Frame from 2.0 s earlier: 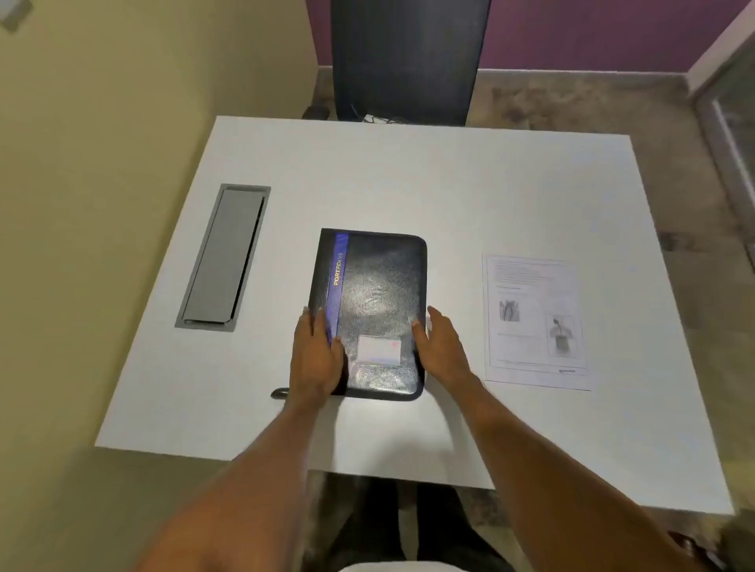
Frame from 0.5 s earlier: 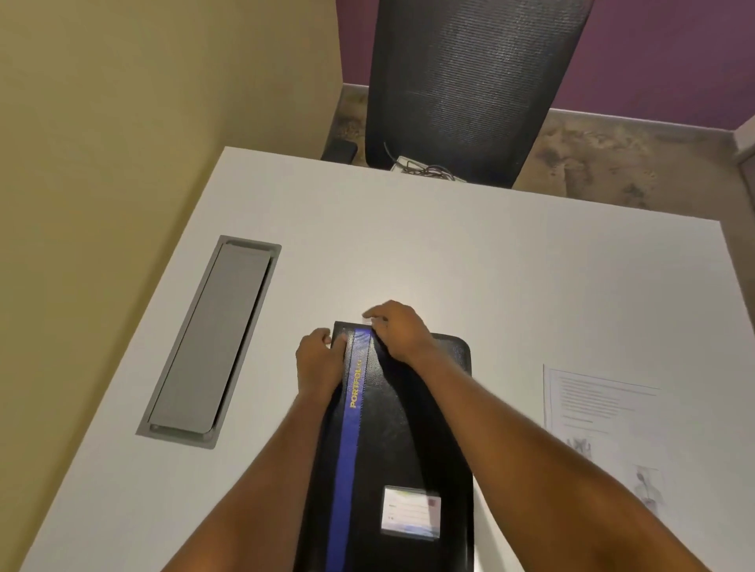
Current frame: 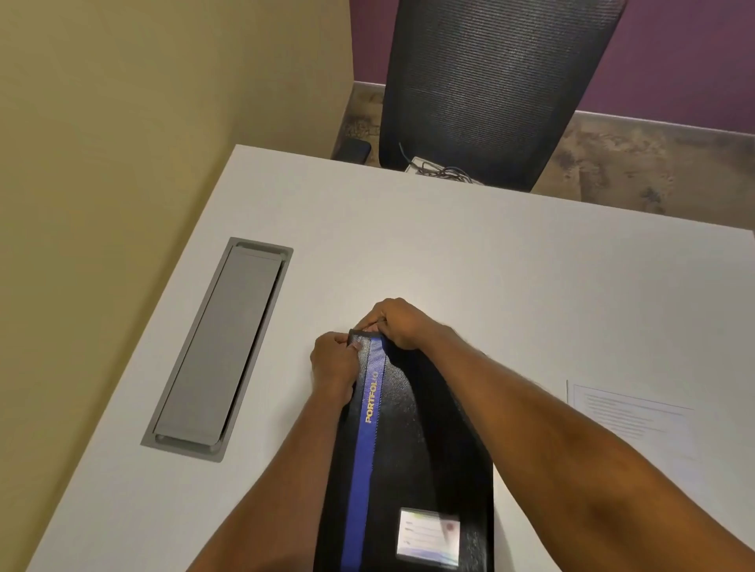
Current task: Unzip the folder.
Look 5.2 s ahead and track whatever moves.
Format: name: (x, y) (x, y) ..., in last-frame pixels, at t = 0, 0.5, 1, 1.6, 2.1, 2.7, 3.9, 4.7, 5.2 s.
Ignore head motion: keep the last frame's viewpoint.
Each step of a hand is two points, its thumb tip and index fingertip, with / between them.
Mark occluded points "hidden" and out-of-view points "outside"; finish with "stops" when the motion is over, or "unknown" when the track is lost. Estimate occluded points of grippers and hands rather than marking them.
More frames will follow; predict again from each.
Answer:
black zip portfolio folder with blue stripe: (408, 462) (416, 463) (416, 476) (412, 480) (406, 476) (402, 476) (405, 467) stops
left hand: (356, 343)/(355, 344) (362, 344)/(366, 343) (366, 350)/(370, 350) (365, 354)/(368, 353) (365, 349)/(368, 344) (350, 346)/(355, 343) (396, 457)/(399, 378) (398, 458)/(400, 378) (402, 458)/(383, 389)
right hand: (380, 324)/(361, 329) (399, 334)/(380, 336) (410, 353)/(392, 351) (415, 366)/(387, 355) (405, 351)/(398, 351) (439, 355)/(437, 361) (506, 407)/(501, 413) (494, 531)/(486, 531) outside

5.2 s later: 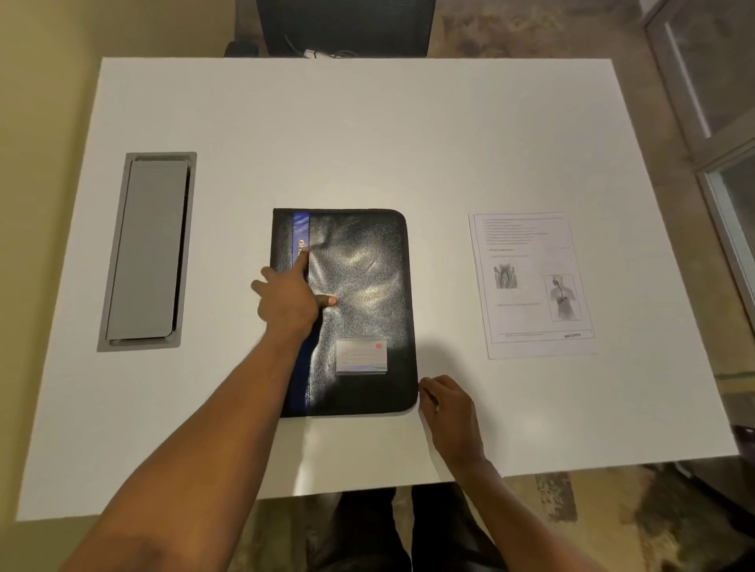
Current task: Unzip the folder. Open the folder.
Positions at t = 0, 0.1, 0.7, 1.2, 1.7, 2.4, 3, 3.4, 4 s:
black zip portfolio folder with blue stripe: (342, 307) (342, 308) (352, 306) (356, 307) (360, 307) (383, 292) (323, 298) (295, 302) (302, 298)
left hand: (338, 300)/(309, 249) (338, 299)/(305, 251) (348, 297)/(312, 251) (351, 296)/(313, 250) (343, 294)/(299, 252) (332, 297)/(314, 300) (232, 226)/(243, 227) (159, 268)/(169, 260) (161, 299)/(147, 287)
right hand: (424, 393)/(418, 393) (425, 406)/(417, 403) (370, 425)/(367, 429) (297, 426)/(304, 423) (384, 358)/(399, 346) (440, 307)/(448, 300) (204, 314)/(214, 267) (343, 339)/(356, 300) (387, 372)/(388, 325)

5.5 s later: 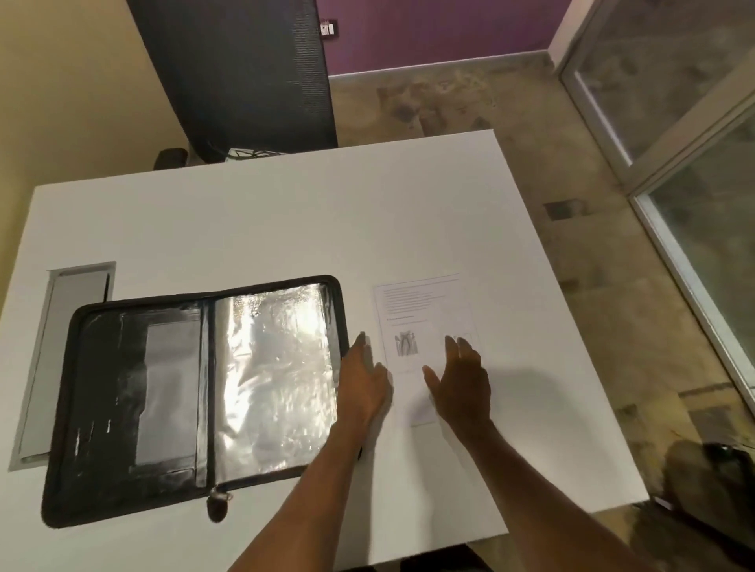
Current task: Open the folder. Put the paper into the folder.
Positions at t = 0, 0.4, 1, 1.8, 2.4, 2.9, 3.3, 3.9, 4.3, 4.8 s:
white printed paper sheets: (429, 347) (432, 343) (433, 347) (441, 337) (459, 300) (453, 313) (450, 302) (328, 278) (293, 251) (304, 241)
left hand: (375, 366)/(361, 338) (410, 359)/(377, 347) (400, 343)/(397, 343) (387, 336)/(386, 326) (415, 306)/(414, 291) (414, 322)/(414, 305) (412, 317)/(411, 312) (305, 292)/(301, 283) (223, 295)/(232, 293) (235, 301)/(239, 291)
right hand: (426, 372)/(451, 344) (451, 367)/(481, 344) (462, 366)/(485, 343) (470, 331)/(466, 319) (467, 308)/(471, 305) (459, 321)/(471, 313) (461, 320)/(465, 312) (356, 282)/(358, 279) (324, 251)/(327, 241) (331, 243)/(338, 239)

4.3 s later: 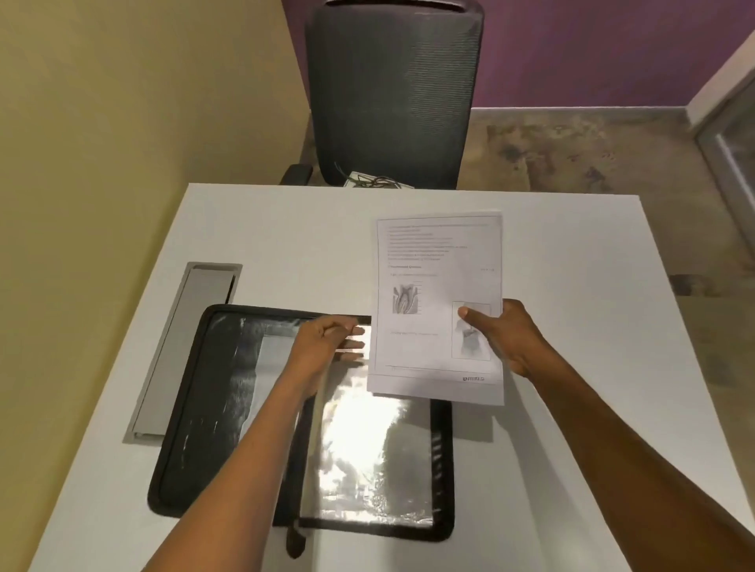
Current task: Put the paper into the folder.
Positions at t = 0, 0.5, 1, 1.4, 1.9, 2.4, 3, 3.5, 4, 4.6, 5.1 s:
white printed paper sheets: (436, 307) (444, 295) (446, 284) (429, 247) (374, 237) (363, 263) (366, 271) (366, 273) (368, 275) (374, 285) (377, 281)
left hand: (347, 329)/(355, 329) (345, 330)/(350, 319) (345, 329)/(346, 329) (337, 332)/(339, 331) (348, 331)/(349, 330) (352, 332)/(353, 330) (390, 327)/(391, 326) (418, 325)/(420, 329) (418, 323)/(420, 332) (422, 348)/(424, 335) (424, 335)/(428, 326)
right hand: (462, 309)/(465, 298) (463, 299)/(468, 293) (464, 290)/(469, 285) (448, 256)/(452, 250) (397, 240)/(400, 231) (383, 262)/(385, 256) (379, 271)/(385, 273) (379, 270)/(382, 269) (382, 272)/(386, 275) (392, 284)/(396, 287) (387, 275)/(397, 286)

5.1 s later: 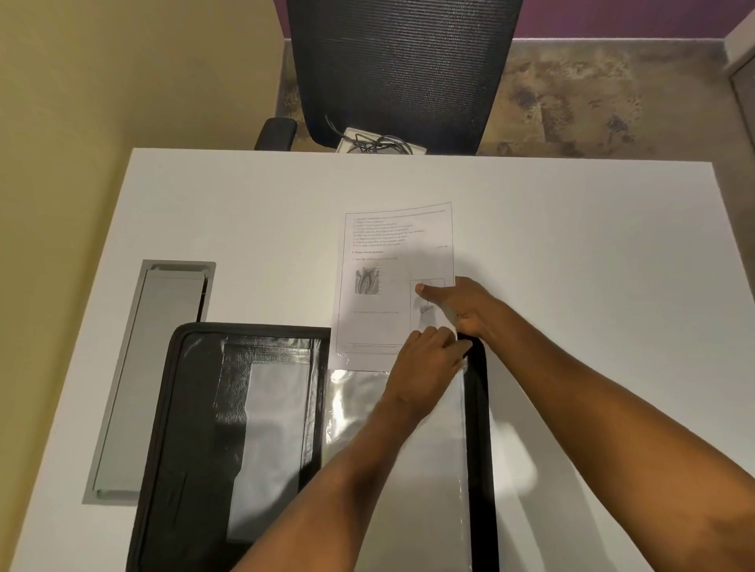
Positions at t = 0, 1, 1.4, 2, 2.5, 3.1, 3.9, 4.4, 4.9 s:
white printed paper sheets: (395, 287) (396, 290) (391, 282) (376, 278) (380, 283) (388, 296) stops
left hand: (458, 358)/(463, 345) (440, 356)/(440, 360) (443, 357)/(431, 349) (439, 347)/(438, 353) (447, 341)/(445, 345) (446, 346)/(447, 350) (447, 364)/(449, 357) (446, 368)/(451, 368) (450, 372)/(450, 366)
right hand: (410, 282)/(418, 290) (418, 292)/(421, 289) (413, 284)/(416, 281) (400, 277)/(400, 268) (395, 274)/(401, 276) (409, 290)/(414, 294) (407, 293)/(417, 296) (438, 317)/(437, 317) (445, 331)/(449, 325)

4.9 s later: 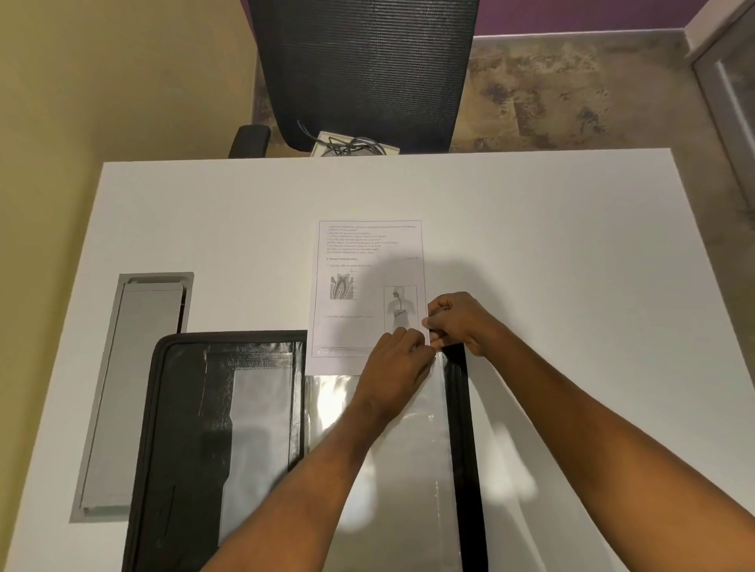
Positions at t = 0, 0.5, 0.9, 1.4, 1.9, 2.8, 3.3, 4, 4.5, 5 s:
white printed paper sheets: (370, 295) (377, 279) (378, 286) (378, 307) (376, 310) (382, 372) (378, 377) (381, 458) (379, 466) (383, 464)
left hand: (429, 365)/(429, 359) (434, 352)/(436, 355) (436, 342)/(435, 343) (415, 344)/(416, 341) (401, 336)/(406, 343) (402, 337)/(411, 342) (384, 334)/(390, 340) (385, 348)/(391, 350) (381, 360)/(379, 348) (346, 352)/(340, 353)
right hand: (423, 326)/(426, 319) (433, 315)/(435, 308) (434, 320)/(436, 314) (435, 343)/(445, 339) (429, 295)/(434, 299) (436, 332)/(444, 330) (403, 288)/(392, 291) (398, 361)/(403, 357) (409, 350)/(406, 362) (436, 349)/(424, 357)

